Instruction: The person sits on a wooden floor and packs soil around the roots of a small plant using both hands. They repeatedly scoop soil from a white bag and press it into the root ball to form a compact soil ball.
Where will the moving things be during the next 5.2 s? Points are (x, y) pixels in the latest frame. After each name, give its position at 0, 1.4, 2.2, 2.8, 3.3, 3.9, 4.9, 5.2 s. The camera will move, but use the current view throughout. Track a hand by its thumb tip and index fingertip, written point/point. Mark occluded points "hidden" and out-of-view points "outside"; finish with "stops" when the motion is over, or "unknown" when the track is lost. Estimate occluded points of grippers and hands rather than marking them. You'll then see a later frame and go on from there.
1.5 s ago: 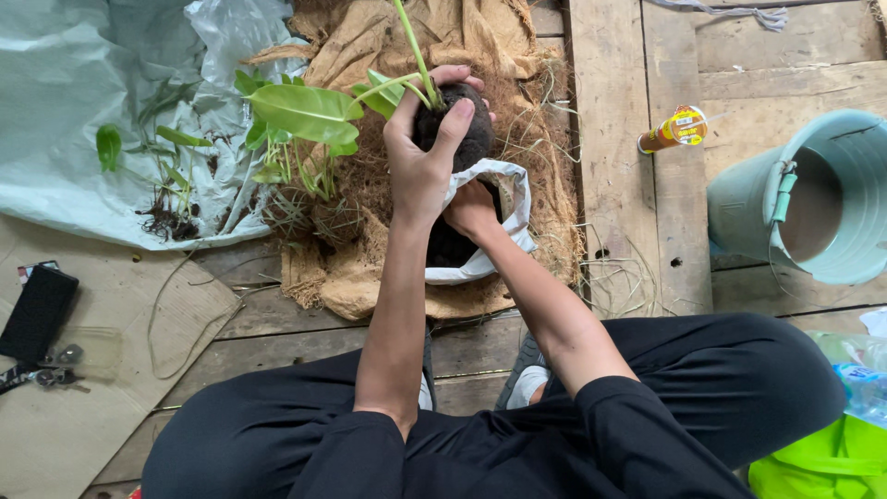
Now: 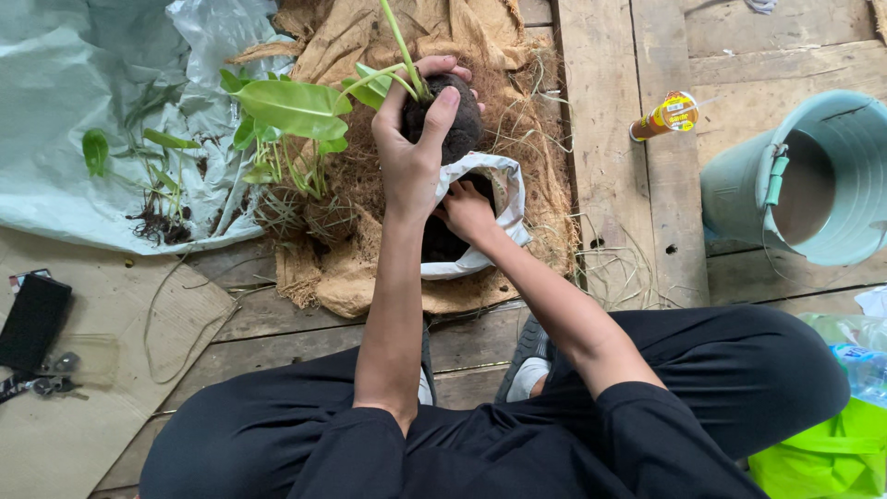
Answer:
small leafy plant with soil root ball: (446, 119) (432, 118) (455, 132) (471, 141) (505, 155) (432, 226) stops
left hand: (452, 93)/(452, 66) (435, 91)/(435, 70) (457, 101)/(456, 73) (472, 114)/(472, 83) (512, 125)/(514, 108) (437, 203)/(434, 184) (420, 199)/(432, 183) (411, 197)/(436, 183)
right hand: (434, 215)/(445, 198) (475, 189)/(475, 178) (496, 194)/(479, 199) (487, 208)/(482, 199) (479, 213)/(475, 205) (491, 206)/(494, 194) (499, 200)/(489, 189) (500, 203)/(491, 181)

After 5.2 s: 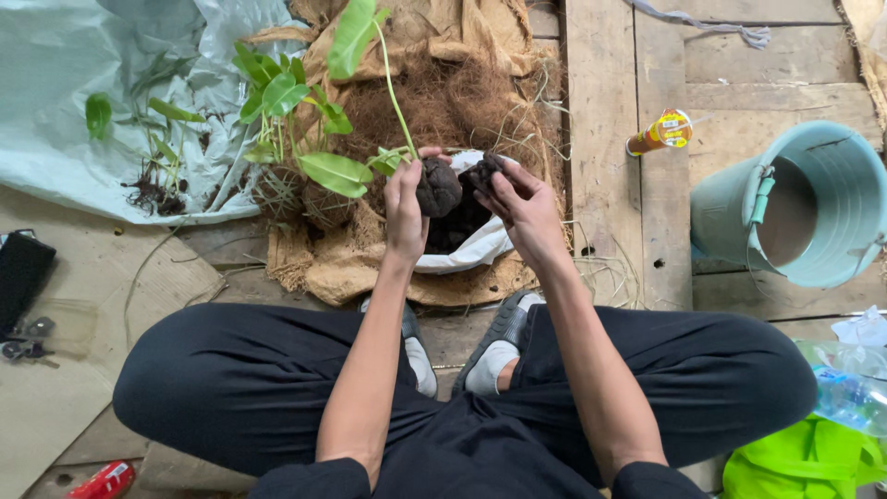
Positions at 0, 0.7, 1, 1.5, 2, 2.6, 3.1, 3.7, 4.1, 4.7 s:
small leafy plant with soil root ball: (434, 187) (445, 189) (448, 190) (444, 190) (455, 191) (465, 197) (456, 189) (450, 186) (451, 181) (449, 177)
left hand: (413, 162)/(438, 153) (444, 170)/(447, 154) (458, 176)/(450, 160) (455, 180)/(447, 163) (469, 186)/(465, 167) (487, 196)/(481, 176) (457, 175)/(461, 160) (449, 170)/(454, 155) (448, 166)/(452, 151) (461, 167)/(446, 145)
right hand: (497, 176)/(489, 158) (461, 195)/(456, 165) (488, 180)/(484, 151) (477, 194)/(474, 178) (485, 182)/(482, 166) (508, 178)/(506, 176) (535, 174)/(542, 142) (518, 168)/(513, 159) (501, 180)/(506, 158) (481, 186)/(486, 174)

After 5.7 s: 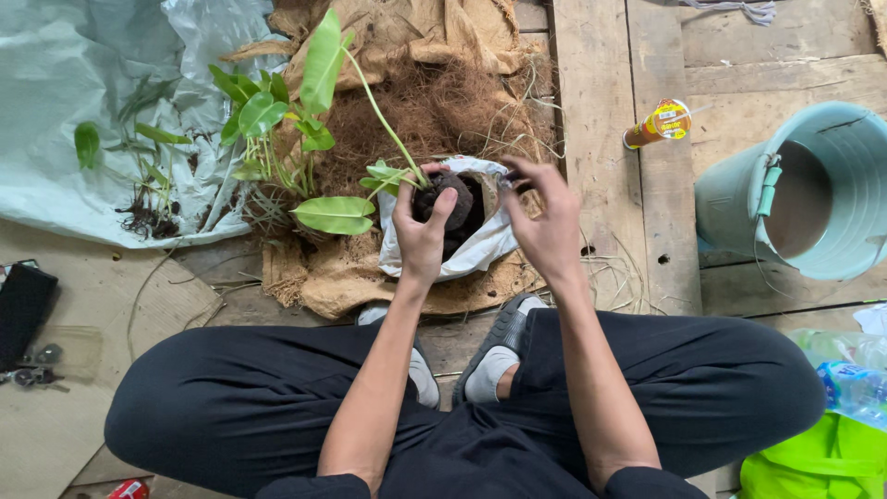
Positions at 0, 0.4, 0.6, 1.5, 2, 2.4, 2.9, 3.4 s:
right hand: (507, 191)/(506, 166) (474, 206)/(482, 191) (479, 204)/(487, 194) (564, 165)/(575, 161) (551, 168)/(556, 151) (533, 183)/(537, 158) (459, 205)/(457, 169) (478, 188)/(471, 166)

